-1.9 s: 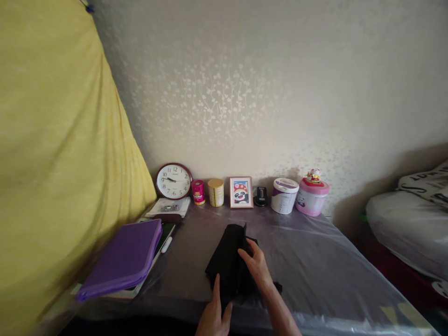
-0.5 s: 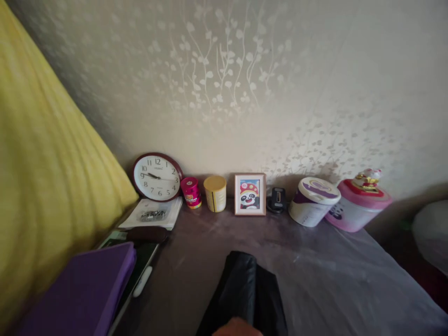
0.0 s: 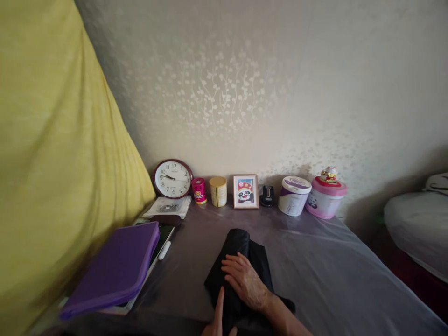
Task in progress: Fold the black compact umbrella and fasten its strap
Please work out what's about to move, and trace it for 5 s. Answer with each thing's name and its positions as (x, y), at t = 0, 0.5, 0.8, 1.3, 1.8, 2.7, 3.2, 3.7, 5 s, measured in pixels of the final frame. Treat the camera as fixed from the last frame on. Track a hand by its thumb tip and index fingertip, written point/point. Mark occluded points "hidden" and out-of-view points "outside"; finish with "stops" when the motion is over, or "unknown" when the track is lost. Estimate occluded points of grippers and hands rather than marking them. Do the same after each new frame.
right hand: (228, 275)/(220, 270) (234, 231)/(231, 229) (215, 278)/(212, 282) (277, 270)/(272, 266) (269, 263)/(266, 264) (251, 243)/(248, 242) (229, 242)/(231, 237) (222, 248)/(224, 245) (236, 235)/(234, 228)

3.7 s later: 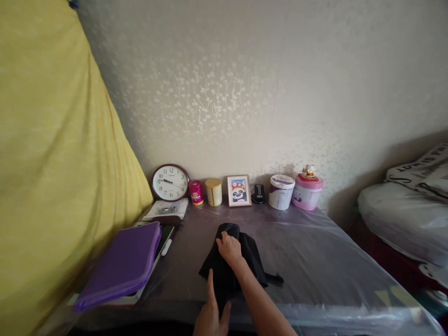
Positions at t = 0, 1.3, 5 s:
left hand: (226, 299)/(210, 271) (228, 298)/(217, 269) (232, 291)/(217, 276)
right hand: (219, 240)/(221, 237) (232, 228)/(230, 222) (217, 258)/(216, 248)

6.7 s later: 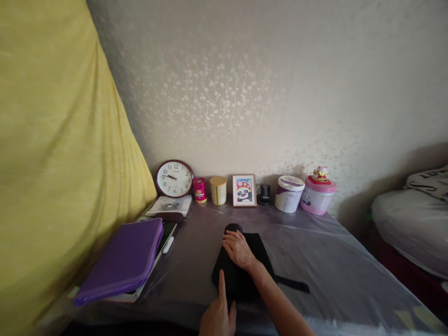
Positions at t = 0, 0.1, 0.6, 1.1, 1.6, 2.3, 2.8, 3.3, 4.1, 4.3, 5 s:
right hand: (225, 244)/(220, 245) (226, 237)/(221, 238) (255, 236)/(255, 231) (262, 253)/(261, 252) (244, 245)/(242, 240) (221, 250)/(222, 243) (221, 253)/(217, 252) (226, 267)/(217, 267) (228, 230)/(226, 225) (227, 239)/(224, 235) (257, 238)/(256, 244)

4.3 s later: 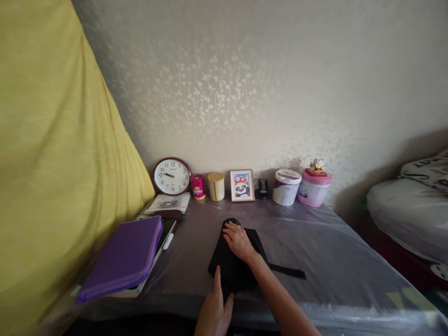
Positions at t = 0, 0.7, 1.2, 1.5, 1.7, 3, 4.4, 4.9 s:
right hand: (226, 234)/(223, 230) (255, 231)/(255, 237) (253, 234)/(253, 241) (248, 228)/(247, 236) (234, 225)/(234, 231) (220, 245)/(216, 243) (261, 237)/(257, 234) (252, 239)/(251, 242)

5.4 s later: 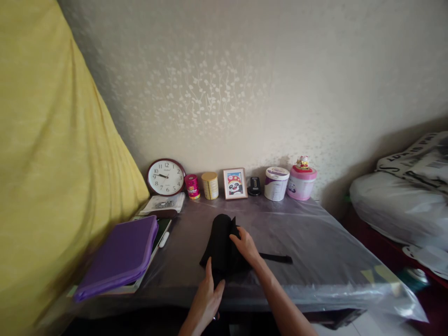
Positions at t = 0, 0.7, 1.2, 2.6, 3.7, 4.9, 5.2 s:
right hand: (232, 235)/(233, 229) (218, 240)/(220, 232) (212, 243)/(213, 237) (213, 239)/(208, 237) (240, 236)/(239, 234) (211, 244)/(209, 239) (203, 250)/(203, 248)

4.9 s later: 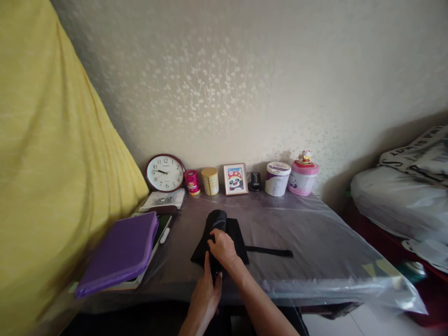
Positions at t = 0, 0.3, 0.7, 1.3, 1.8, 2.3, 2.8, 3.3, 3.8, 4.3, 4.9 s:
right hand: (212, 240)/(210, 235) (205, 246)/(204, 244) (208, 245)/(203, 240) (211, 240)/(206, 238) (222, 215)/(220, 210) (239, 227)/(236, 225) (232, 228)/(233, 222) (218, 238)/(219, 227) (214, 241)/(212, 231) (211, 241)/(209, 233) (206, 245)/(203, 243)

